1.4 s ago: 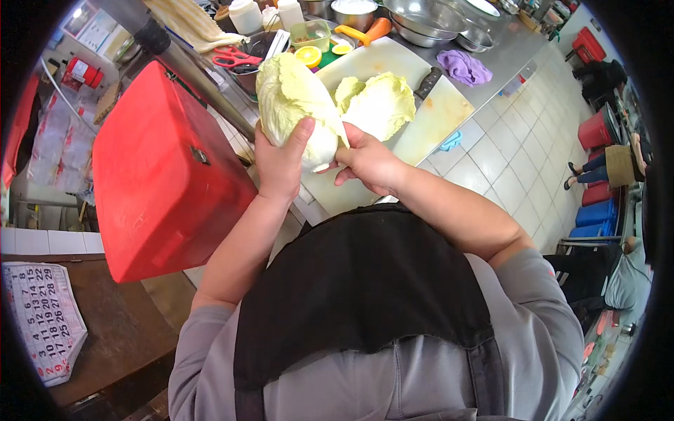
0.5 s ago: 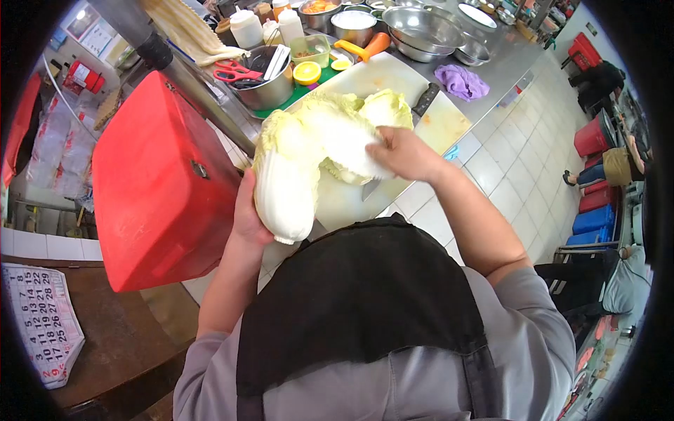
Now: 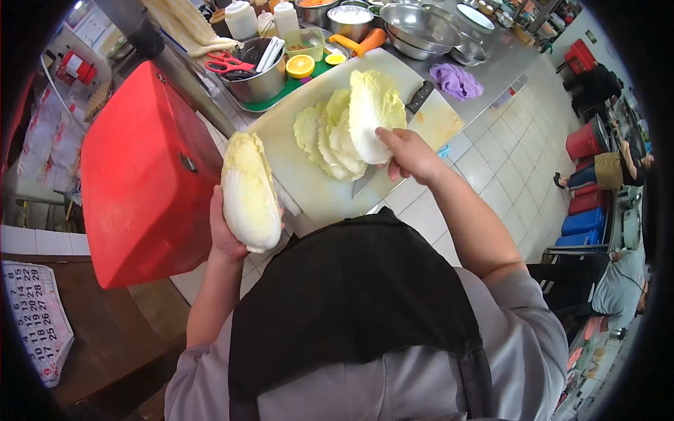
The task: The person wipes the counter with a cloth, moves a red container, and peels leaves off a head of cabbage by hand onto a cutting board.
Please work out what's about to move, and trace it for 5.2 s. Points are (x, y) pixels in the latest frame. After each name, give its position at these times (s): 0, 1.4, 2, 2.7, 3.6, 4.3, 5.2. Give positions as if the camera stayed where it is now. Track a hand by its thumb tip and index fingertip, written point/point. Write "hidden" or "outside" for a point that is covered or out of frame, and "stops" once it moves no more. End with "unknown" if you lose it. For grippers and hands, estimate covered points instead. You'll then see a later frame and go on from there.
napa cabbage head: (251, 192) (289, 142) (293, 153) (256, 171) (299, 176) (299, 175) (307, 176)
pale green cabbage leaf: hidden (318, 135) (330, 133) (382, 112) stops
left hand: (214, 185)/(260, 175) (296, 167)/(282, 139) (298, 162)/(299, 144) (239, 173)/(257, 159) (308, 186)/(300, 169) (311, 185)/(301, 170) (316, 182)/(309, 169)
right hand: (381, 137)/(381, 147) (323, 179)/(307, 163) (338, 185)/(325, 170) (373, 148)/(376, 131) (317, 155)/(318, 119) (323, 161)/(317, 126) (342, 157)/(340, 148)

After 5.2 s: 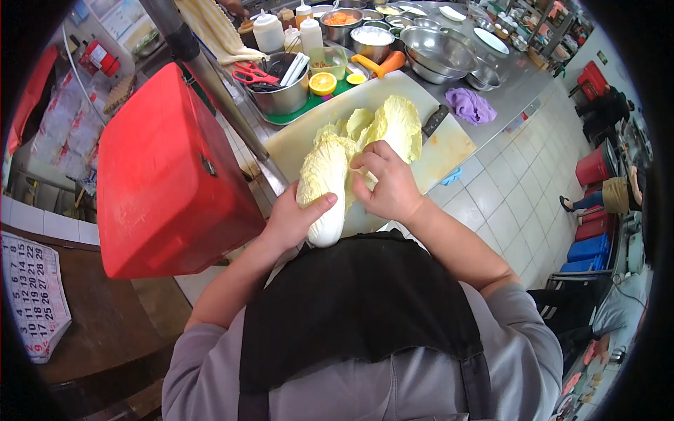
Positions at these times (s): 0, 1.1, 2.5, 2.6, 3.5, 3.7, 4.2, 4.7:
napa cabbage head: (325, 189) (335, 196) (321, 186) (313, 189) (299, 173) (296, 170) (278, 177) (295, 189)
pale green cabbage leaf: hidden (370, 164) (339, 156) (323, 164) (325, 142) (327, 128) (302, 166) (359, 128)
left hand: (334, 196)/(327, 183) (334, 218)/(338, 183) (331, 206)/(317, 182) (328, 207)/(306, 181) (318, 198)/(287, 162) (316, 196)/(282, 156) (291, 177)/(280, 156) (272, 180)/(299, 167)
right hand: (359, 175)/(359, 165) (365, 153)/(355, 147) (345, 187)/(343, 175) (335, 187)/(338, 172) (332, 191)/(326, 184) (336, 176)/(325, 178) (337, 187)/(331, 166) (349, 158)/(338, 173)

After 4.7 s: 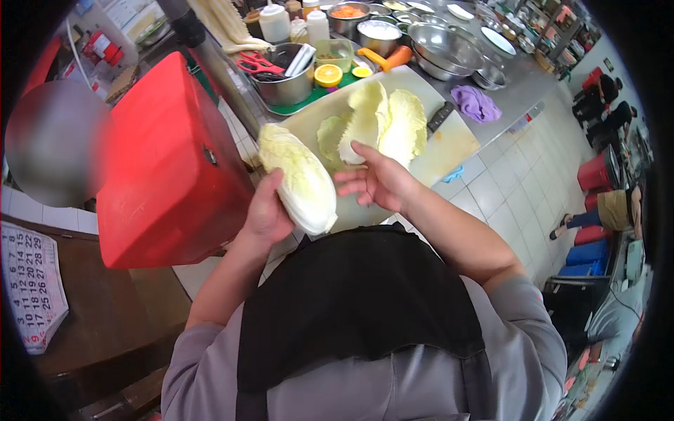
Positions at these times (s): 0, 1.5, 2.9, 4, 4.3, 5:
napa cabbage head: (298, 179) (332, 182) (330, 185) (340, 196) (341, 197) (330, 186)
pale green cabbage leaf: (364, 120) (350, 113) stops
pale green cabbage leaf: hidden hidden hidden (332, 173) (332, 172) (311, 173)
left hand: (275, 169)/(303, 157) (348, 189)/(331, 160) (347, 195)/(324, 164) (355, 204)/(337, 169) (351, 184)/(345, 168) (309, 165)/(320, 166)
right hand: (354, 149)/(342, 165) (348, 172)/(340, 155) (352, 169)/(358, 161) (359, 165)/(347, 156) (344, 156)/(340, 149) (321, 192)/(347, 139)

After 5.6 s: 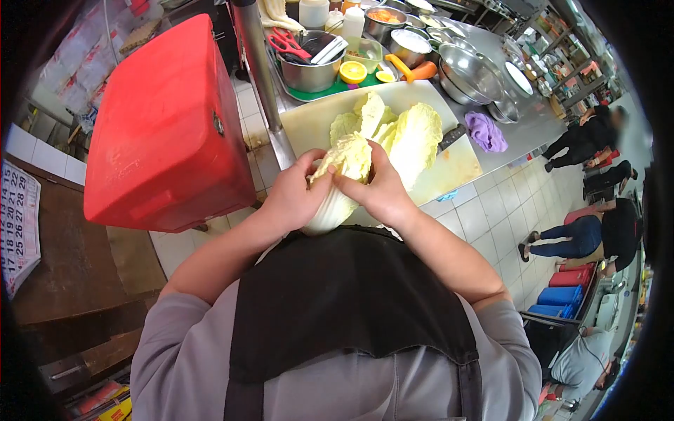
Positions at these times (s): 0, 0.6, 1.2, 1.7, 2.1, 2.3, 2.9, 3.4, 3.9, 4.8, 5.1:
napa cabbage head: (339, 183) (330, 182) (336, 163) (431, 217) (453, 255) (462, 265) (300, 257) (112, 291) (95, 285) (73, 193) (85, 167)
pale green cabbage leaf: (320, 171) (307, 162) (255, 143) (294, 177) (380, 121) (383, 128) (383, 128) hidden hidden hidden hidden
left hand: (327, 165)/(323, 154) (304, 163)/(303, 149) (275, 171)/(277, 158) (290, 189)/(301, 184) (374, 126)/(359, 109) (340, 171)/(326, 151) (263, 285)/(298, 256) (114, 309)/(121, 289) (91, 294)/(100, 283) (68, 192)/(78, 195) (82, 167)/(90, 172)
right hand: (339, 180)/(361, 144) (328, 192)/(341, 162) (336, 174)/(354, 142) (453, 222)/(443, 192) (471, 264)/(467, 235) (479, 273)/(475, 245) (314, 260)/(298, 219) (138, 153)/(140, 137) (158, 95)/(164, 80) (133, 92)/(145, 78) (163, 67)/(179, 54)

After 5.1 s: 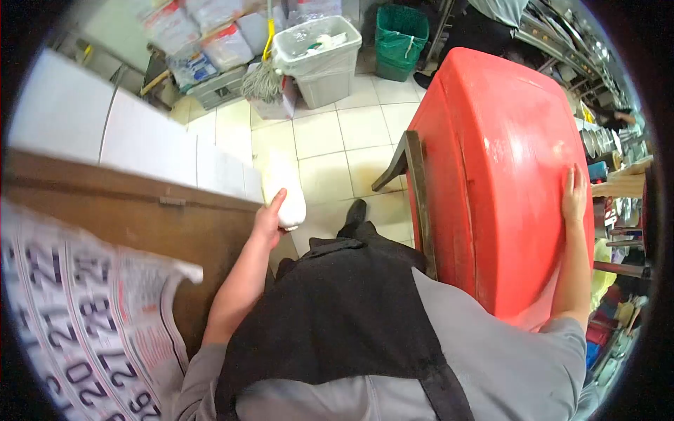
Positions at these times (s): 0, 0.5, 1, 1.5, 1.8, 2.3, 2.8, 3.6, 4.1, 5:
napa cabbage head: (281, 187) (301, 104) (340, 38) (405, 23) (456, 33) (528, 111) hidden hidden hidden hidden
left hand: (284, 191)/(287, 196) (302, 98)/(297, 114) (339, 36)/(333, 43) (405, 21)/(398, 27) (457, 32)/(452, 36) (528, 106)/(524, 110) (542, 158)/(537, 162) (528, 115)/(532, 121) (559, 87)/(574, 89) (570, 112)/(581, 113)
right hand: (570, 171)/(576, 163) (583, 142)/(583, 157) (582, 150)/(587, 165) (582, 147)/(586, 162) (581, 138)/(582, 150) (577, 127)/(579, 133) (578, 128)/(582, 139) (585, 114)/(589, 132) (348, 36)/(358, 44) (358, 233)/(366, 223)

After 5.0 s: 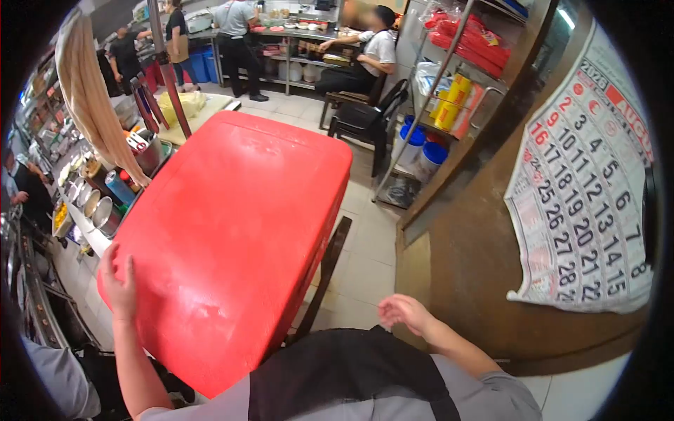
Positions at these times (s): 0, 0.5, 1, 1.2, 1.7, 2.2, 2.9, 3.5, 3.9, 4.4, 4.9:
pale green cabbage leaf: hidden hidden (176, 102) (176, 102) (176, 102) (176, 102) (176, 102) (176, 102) (176, 102) (171, 102) (175, 81)
left hand: (130, 259)/(116, 245) (219, 161)/(203, 161) (207, 157)/(191, 166) (200, 151)/(183, 157) (200, 131)/(190, 142) (248, 73)/(242, 77) (229, 82)/(223, 86) (218, 69)/(217, 72) (210, 74)/(208, 78) (212, 81)/(209, 85) (202, 67)/(197, 68)
right hand: (391, 303)/(381, 307) (400, 258)/(399, 261) (387, 176)/(388, 181) (380, 163)/(380, 166) (367, 147)/(368, 149) (308, 99)/(309, 101) (261, 79)/(261, 81) (213, 82)/(215, 83) (198, 76)/(197, 77) (192, 91)/(194, 93) (180, 63)/(179, 62)

